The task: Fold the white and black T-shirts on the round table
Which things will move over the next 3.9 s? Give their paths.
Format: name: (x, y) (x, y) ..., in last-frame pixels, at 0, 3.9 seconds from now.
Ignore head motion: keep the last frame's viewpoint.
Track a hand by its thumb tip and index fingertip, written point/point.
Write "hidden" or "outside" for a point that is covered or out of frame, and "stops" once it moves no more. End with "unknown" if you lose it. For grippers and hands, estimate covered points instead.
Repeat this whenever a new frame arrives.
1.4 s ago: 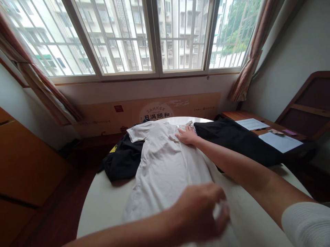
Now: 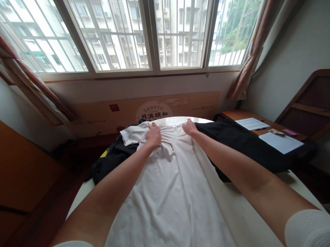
white T-shirt: (168, 178) (177, 180)
left hand: (155, 132)/(152, 124) (139, 131)/(137, 133)
right hand: (183, 124)/(186, 120) (204, 144)/(204, 135)

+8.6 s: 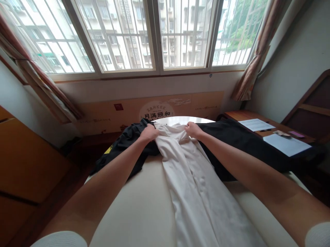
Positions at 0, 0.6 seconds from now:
left hand: (158, 132)/(152, 126) (157, 116)/(156, 119)
right hand: (184, 129)/(186, 130) (177, 123)/(178, 121)

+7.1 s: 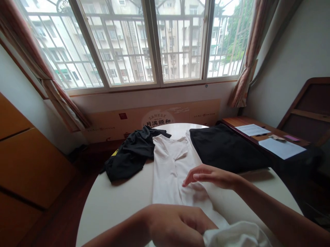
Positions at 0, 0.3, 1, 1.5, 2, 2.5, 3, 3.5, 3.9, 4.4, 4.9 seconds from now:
white T-shirt: hidden (178, 185) (177, 188) (176, 172) (177, 165) (176, 166) (176, 163) (179, 197) (181, 202) (179, 204) (178, 203)
right hand: (194, 176)/(188, 188) (194, 159)/(181, 176) (184, 171)/(180, 168) (182, 144)/(179, 142) (183, 141)/(183, 140) (179, 143)/(181, 134) (204, 182)/(199, 189) (202, 212)/(199, 213) (180, 175)/(179, 161) (181, 178)/(180, 164) (188, 171)/(184, 166)

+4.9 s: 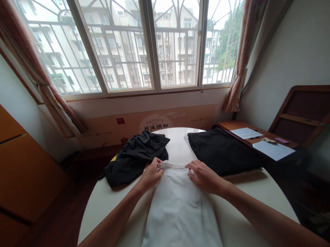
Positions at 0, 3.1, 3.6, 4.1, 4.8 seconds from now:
white T-shirt: (179, 206) hidden (224, 148) (225, 147) (219, 149)

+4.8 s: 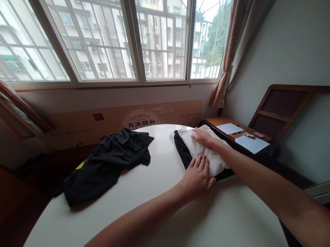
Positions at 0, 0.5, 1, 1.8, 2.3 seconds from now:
left hand: (216, 178)/(209, 159) (214, 181)/(207, 162) (214, 186)/(207, 164) (216, 191)/(208, 163) (182, 156)/(184, 151)
right hand: (192, 135)/(193, 129) (188, 145)/(189, 137) (204, 151)/(200, 147) (198, 155)/(194, 149) (198, 155)/(195, 149)

